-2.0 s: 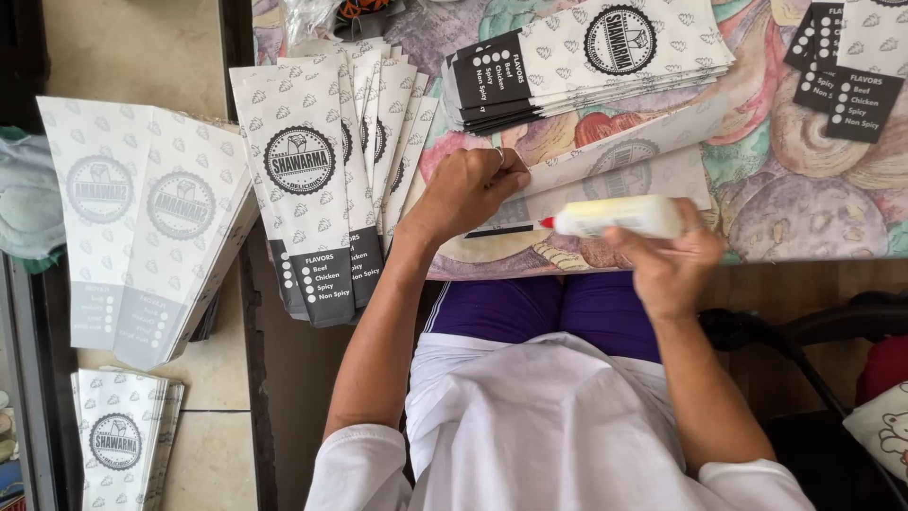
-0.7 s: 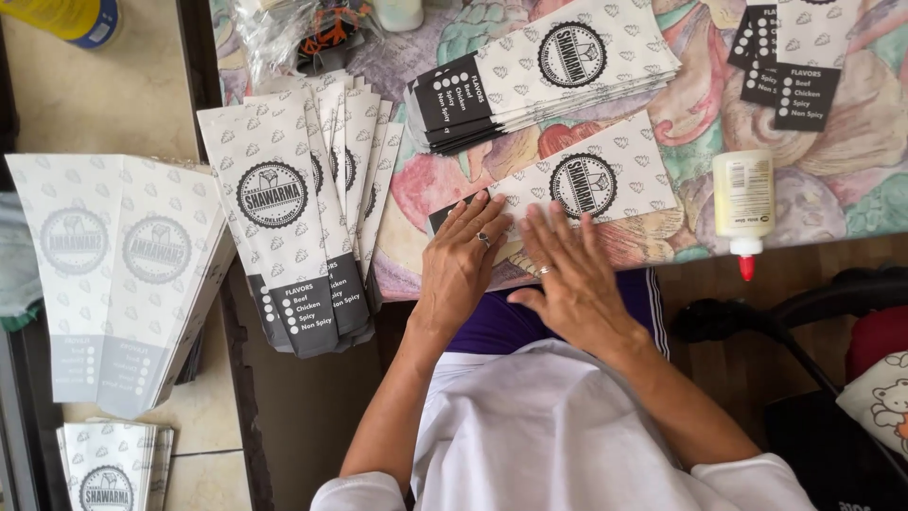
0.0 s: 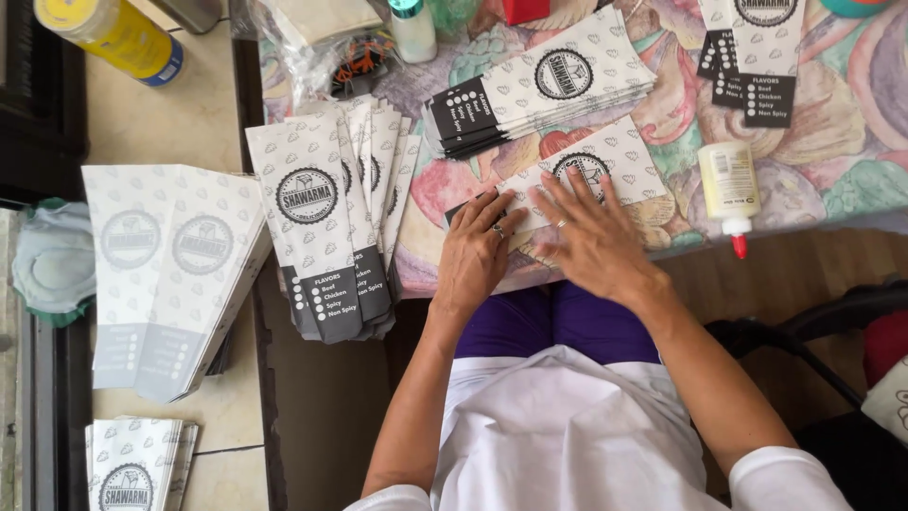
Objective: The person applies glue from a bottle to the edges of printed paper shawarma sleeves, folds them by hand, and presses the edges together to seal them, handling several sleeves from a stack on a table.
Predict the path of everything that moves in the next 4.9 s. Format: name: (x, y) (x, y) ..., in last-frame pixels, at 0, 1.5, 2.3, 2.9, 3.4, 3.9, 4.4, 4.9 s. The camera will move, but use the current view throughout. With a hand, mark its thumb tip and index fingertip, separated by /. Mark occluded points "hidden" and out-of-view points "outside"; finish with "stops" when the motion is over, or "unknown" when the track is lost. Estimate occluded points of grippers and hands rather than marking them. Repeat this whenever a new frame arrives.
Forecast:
white glue bottle with red tip: (731, 189) (731, 189) (731, 189) (775, 172) (829, 162) (764, 175) (683, 185) (538, 203)
printed paper shawarma sleeve: (563, 185) (569, 228) (324, 208) stops
printed paper shawarma sleeve: (543, 81) (543, 81) (579, 175) (584, 173) (584, 174) (587, 167) (585, 163) (585, 158)
left hand: (508, 229)/(525, 212) (553, 260)/(554, 216) (465, 201)/(469, 185) (542, 210)/(540, 194) (541, 196)/(515, 202) (529, 175)/(511, 183) (529, 170)/(501, 183) (524, 164)/(513, 173)
right hand: (528, 253)/(531, 192) (628, 145)/(654, 98) (622, 200)/(597, 184) (774, 185)/(789, 181) (829, 168)/(884, 137) (753, 181)/(794, 171) (681, 194)/(713, 176) (535, 220)/(550, 196)

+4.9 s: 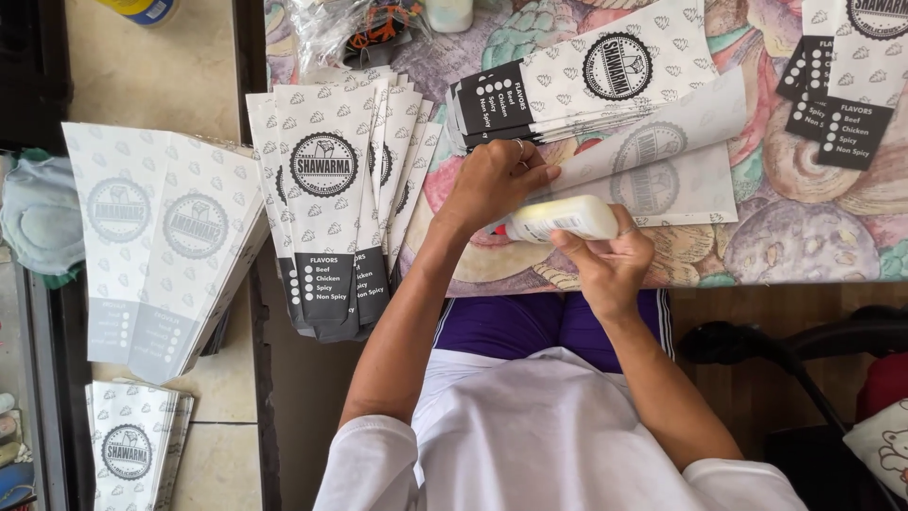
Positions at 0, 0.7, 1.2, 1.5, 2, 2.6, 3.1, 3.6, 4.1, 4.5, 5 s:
white glue bottle with red tip: (560, 220) (801, 210) (808, 219) stops
printed paper shawarma sleeve: (621, 170) (617, 187) (619, 188) (619, 188) (618, 188) (620, 187) (617, 189) (618, 190) (618, 208) (592, 278) (325, 189)
printed paper shawarma sleeve: (589, 75) (589, 75) (589, 75) (589, 75) (589, 75) (589, 75) (589, 75) (589, 75) (589, 75) (587, 73) (616, 88)
left hand: (552, 173)/(539, 179) (532, 228)/(532, 218) (521, 231)/(530, 220) (517, 233)/(531, 219) (557, 232)/(559, 226) (563, 209)/(551, 203) (613, 215)/(585, 156) (521, 228)/(508, 173) (615, 276)/(608, 211) (562, 298)/(582, 275) (299, 215)/(261, 198)
right hand: (554, 235)/(576, 213) (797, 196)/(799, 193) (697, 220)/(692, 215) (699, 217)/(694, 212) (641, 232)/(662, 223) (621, 223)/(670, 134) (626, 229)/(684, 125) (681, 212)/(701, 136) (695, 104)/(692, 71) (631, 106)/(614, 98) (657, 125)/(647, 115)

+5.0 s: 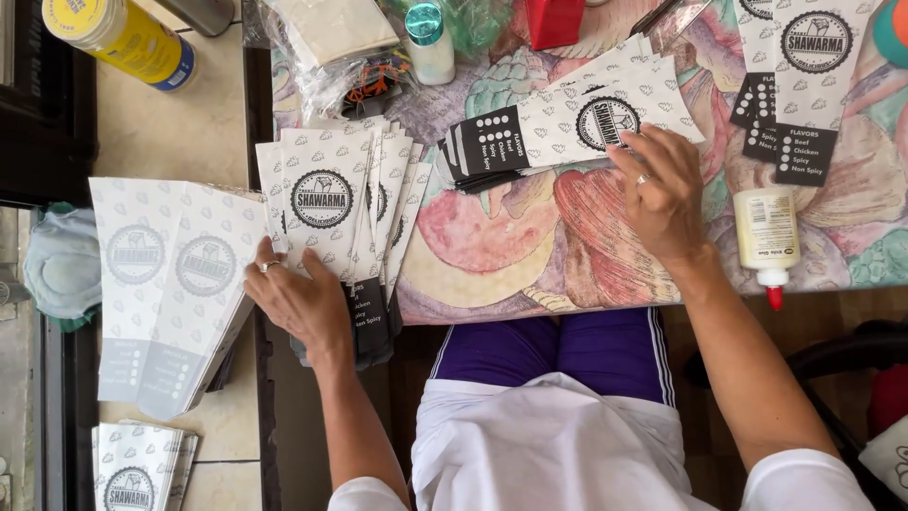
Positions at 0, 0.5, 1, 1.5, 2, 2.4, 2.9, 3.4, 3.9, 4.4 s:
white glue bottle with red tip: (768, 236) (768, 236) (762, 245) (841, 259) (836, 272) (847, 271) (757, 253) (788, 253) (641, 257) (547, 260)
printed paper shawarma sleeve: (582, 129) (588, 221) (589, 231) (588, 231) (587, 230) (594, 219) (596, 220) (595, 217) stops
left hand: (300, 257)/(265, 243) (500, 247)/(504, 230) (543, 270)/(547, 254) (546, 274)/(542, 253) (540, 264)/(540, 256) (541, 252)/(534, 249) (532, 224)/(522, 229) (532, 223)/(520, 231) (528, 218)/(519, 227) (527, 220)/(524, 221)
right hand: (622, 159)/(612, 151) (623, 247)/(614, 236) (751, 264)/(787, 226) (843, 261)/(886, 233) (830, 274)/(884, 255) (853, 272)/(903, 255) (742, 255)/(790, 242) (774, 249)/(819, 249) (635, 261)/(661, 247) (535, 273)/(555, 247)

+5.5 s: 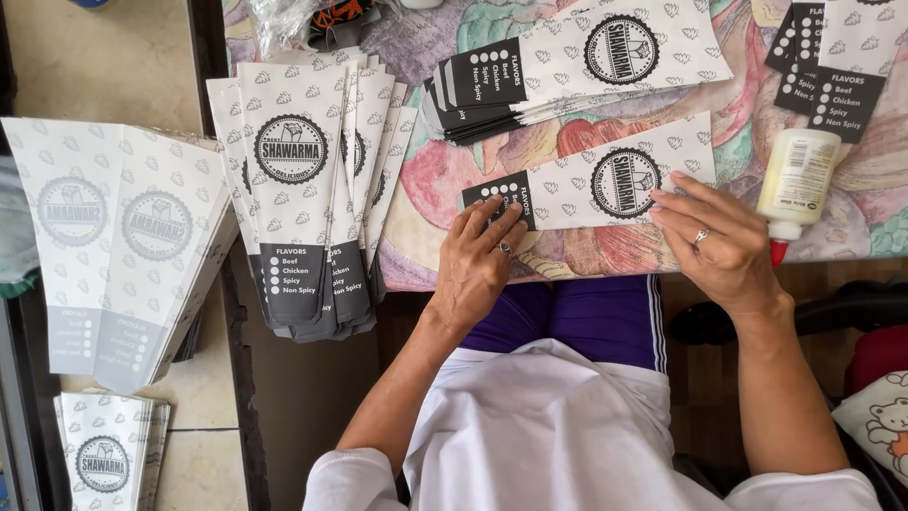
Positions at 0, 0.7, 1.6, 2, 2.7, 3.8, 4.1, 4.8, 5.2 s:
white glue bottle with red tip: (796, 183) (796, 183) (796, 183) (796, 183) (796, 183) (796, 183) (796, 183) (821, 189) (892, 221)
printed paper shawarma sleeve: (594, 187) (596, 187) (591, 185) (591, 190) (596, 191) (357, 173) (313, 187) stops
printed paper shawarma sleeve: (592, 57) (592, 57) (592, 57) (592, 57) (592, 57) (588, 67) (594, 178) stops
left hand: (510, 234)/(523, 224) (511, 234)/(525, 224) (597, 184)/(585, 172) (491, 219)/(470, 183) (480, 231)/(463, 184) (321, 216)/(291, 197) (344, 199)/(328, 185) (521, 224)/(536, 210) (540, 206)/(515, 211)
right hand: (655, 211)/(651, 212) (659, 207)/(656, 213) (597, 224)/(607, 137) (604, 222)/(629, 126) (655, 162)/(732, 100) (622, 94)/(599, 90) (628, 203)/(615, 195) (792, 208)/(826, 186) outside

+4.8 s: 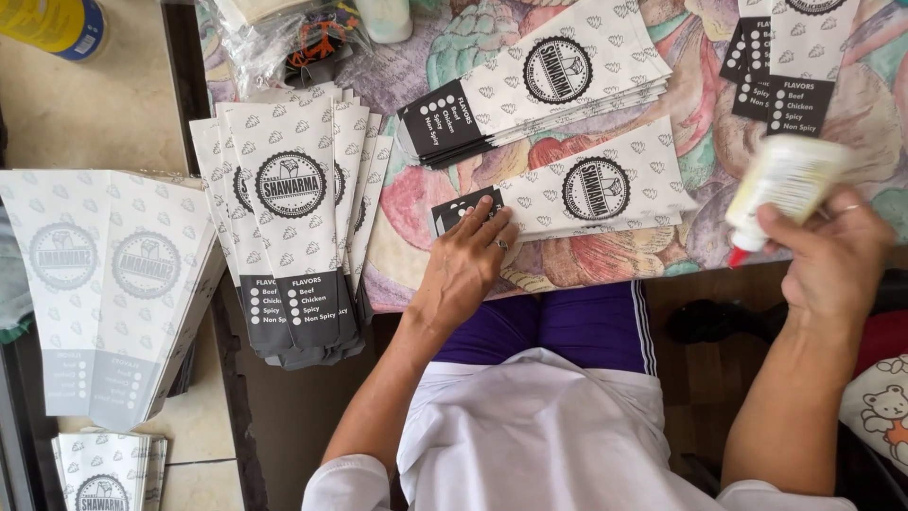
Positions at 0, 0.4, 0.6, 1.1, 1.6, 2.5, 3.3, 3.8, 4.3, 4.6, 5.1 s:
white glue bottle with red tip: (783, 192) (849, 220) (816, 229) (785, 227) (621, 234) (754, 193) stops
left hand: (500, 241)/(513, 227) (517, 223)/(493, 229) (509, 213)/(493, 223) (501, 205)/(488, 210) (498, 198)/(486, 205) (509, 251)/(518, 226) (501, 246)/(506, 240) (503, 247)/(508, 246) (499, 256)/(518, 245) (509, 264)/(522, 241) (519, 263)/(520, 243)
right hand: (758, 211)/(787, 189) (877, 226)/outside (809, 232)/(880, 210) (775, 224)/(823, 226) (616, 240)/(647, 224) (751, 178)/(784, 159) (624, 232)/(614, 226) (615, 226)/(609, 228) (548, 275)/(545, 237) (631, 259)/(661, 208) (556, 218)/(563, 164)

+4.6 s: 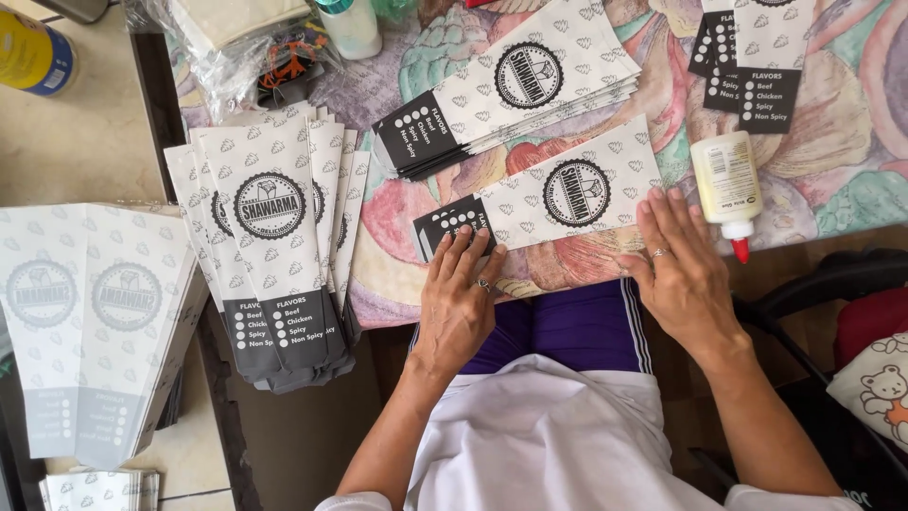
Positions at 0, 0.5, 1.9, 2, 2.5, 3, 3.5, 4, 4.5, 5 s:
white glue bottle with red tip: (728, 186) (728, 186) (728, 186) (728, 186) (728, 186) (728, 186) (768, 186) (732, 210) (740, 209) (724, 211)
printed paper shawarma sleeve: (550, 200) (547, 201) (537, 241) (539, 257) (250, 245) (276, 239) stops
printed paper shawarma sleeve: hidden hidden (517, 199) (524, 204) (540, 204) (543, 202) (543, 199) (551, 194) stops
left hand: (494, 272)/(505, 247) (503, 270)/(503, 250) (520, 291)/(507, 278) (501, 303)/(505, 302) (236, 292)/(219, 296) (472, 256)/(498, 235) (485, 234)/(486, 240) (483, 212)/(471, 223) (480, 210)/(467, 220) (485, 207)/(468, 215)
right hand: (614, 259)/(640, 206) (537, 223)/(541, 168) (629, 190)/(626, 148) (639, 193)/(640, 153) (590, 242)/(574, 214) (657, 197)/(659, 192) (744, 199)/(766, 186) (720, 216)/(772, 190) (730, 211)/(774, 194) (711, 212)/(757, 192)

